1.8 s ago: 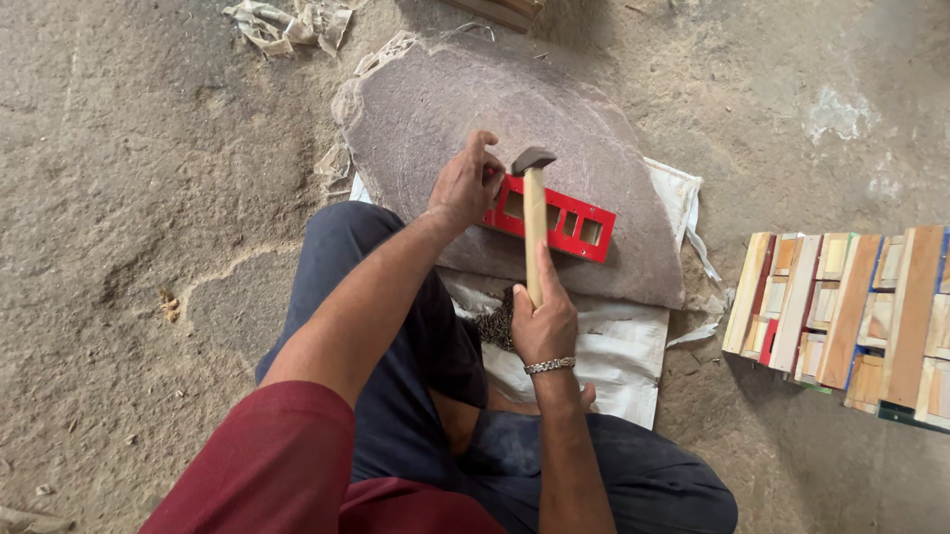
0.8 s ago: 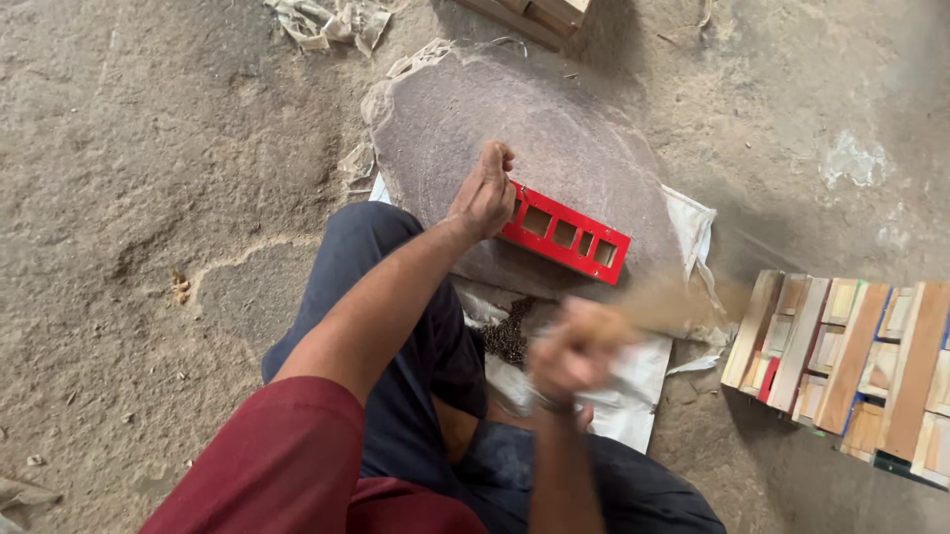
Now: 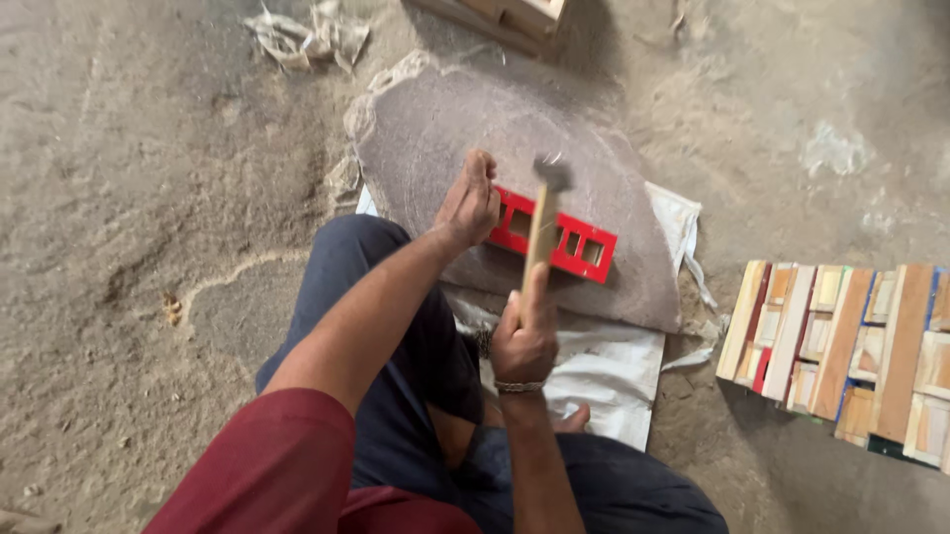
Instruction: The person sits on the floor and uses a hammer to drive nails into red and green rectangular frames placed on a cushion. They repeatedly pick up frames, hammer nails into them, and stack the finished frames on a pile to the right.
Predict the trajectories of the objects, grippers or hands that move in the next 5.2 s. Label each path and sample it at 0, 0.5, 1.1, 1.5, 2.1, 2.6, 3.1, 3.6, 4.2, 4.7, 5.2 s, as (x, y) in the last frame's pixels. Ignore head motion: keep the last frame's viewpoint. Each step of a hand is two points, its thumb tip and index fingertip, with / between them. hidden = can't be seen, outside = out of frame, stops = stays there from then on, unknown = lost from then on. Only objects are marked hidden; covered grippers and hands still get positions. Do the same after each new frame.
wooden-handled hammer: (542, 234) (591, 323) (581, 344) (580, 341) (579, 320) (570, 319) (568, 326) (566, 328) (572, 327) (585, 293) (568, 278)
red rectangular frame with cutouts: (546, 233) (549, 236) (522, 204) (516, 199) (505, 221) stops
left hand: (488, 185)/(491, 165) (510, 232)/(531, 186) (495, 264)/(497, 210) (498, 205)/(531, 185) (495, 347)/(501, 328) (494, 336)/(492, 335) (527, 276)/(527, 272) (540, 203)/(546, 198) (546, 216)/(548, 214) (549, 216)/(556, 209) (544, 217)/(556, 182)
right hand: (512, 298)/(544, 261) (551, 365)/(598, 336) (548, 359)/(591, 339) (548, 356)/(588, 339) (545, 343)/(588, 323) (537, 346)/(577, 321) (535, 347)/(578, 322) (533, 349)/(574, 326) (536, 354)/(577, 334) (546, 341)/(588, 313) (541, 325)/(576, 290)

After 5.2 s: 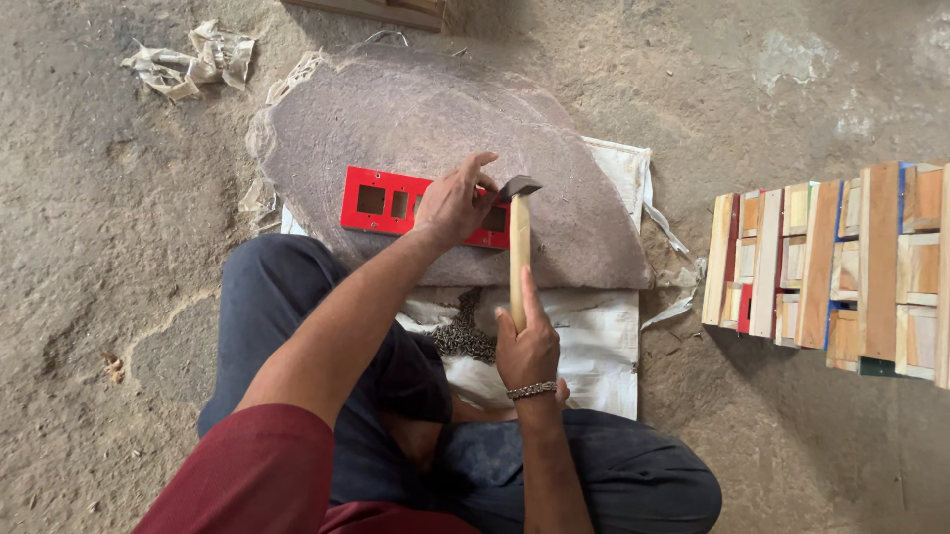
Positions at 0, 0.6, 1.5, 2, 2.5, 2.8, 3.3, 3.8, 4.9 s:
wooden-handled hammer: (520, 255) (521, 250) (543, 250) (545, 290) (541, 317) (545, 308) (557, 317) (559, 316) (584, 309)
red rectangular frame with cutouts: (427, 209) (427, 209) (430, 208) (430, 207) (435, 209) (478, 219) (493, 220) stops
left hand: (489, 196)/(492, 156) (490, 197)/(488, 151) (471, 185)/(468, 166) (473, 185)/(471, 165) (380, 230)/(404, 152) (414, 221)/(449, 156) (469, 330)/(473, 324) (477, 306)/(477, 305) (449, 180)/(454, 179)
right hand: (500, 309)/(530, 266) (502, 309)/(533, 268) (517, 303)/(549, 274) (514, 335)/(552, 302) (519, 331)/(545, 306) (522, 325)/(549, 303) (533, 325)/(566, 307) (532, 325)/(566, 308) (530, 342)/(585, 323)

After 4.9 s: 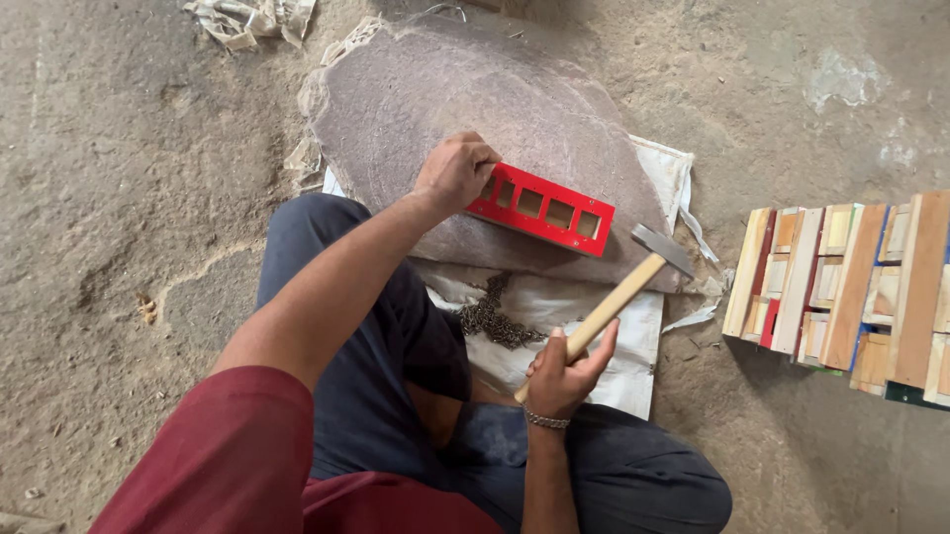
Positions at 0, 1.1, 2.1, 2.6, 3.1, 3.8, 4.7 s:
wooden-handled hammer: (612, 304) (528, 223) (603, 186) (540, 252) (530, 231) (526, 226) (840, 367)
left hand: (490, 162)/(495, 161) (492, 170)/(496, 124) (493, 168)/(502, 127) (500, 170)/(507, 168) (496, 167)/(500, 140) (495, 168)/(488, 125) (482, 153)/(479, 126)
right hand: (554, 331)/(610, 318) (509, 283)/(540, 235) (555, 264)/(609, 218) (514, 310)/(553, 264) (513, 289)/(547, 242) (512, 284)/(542, 236) (754, 323)/(931, 327)

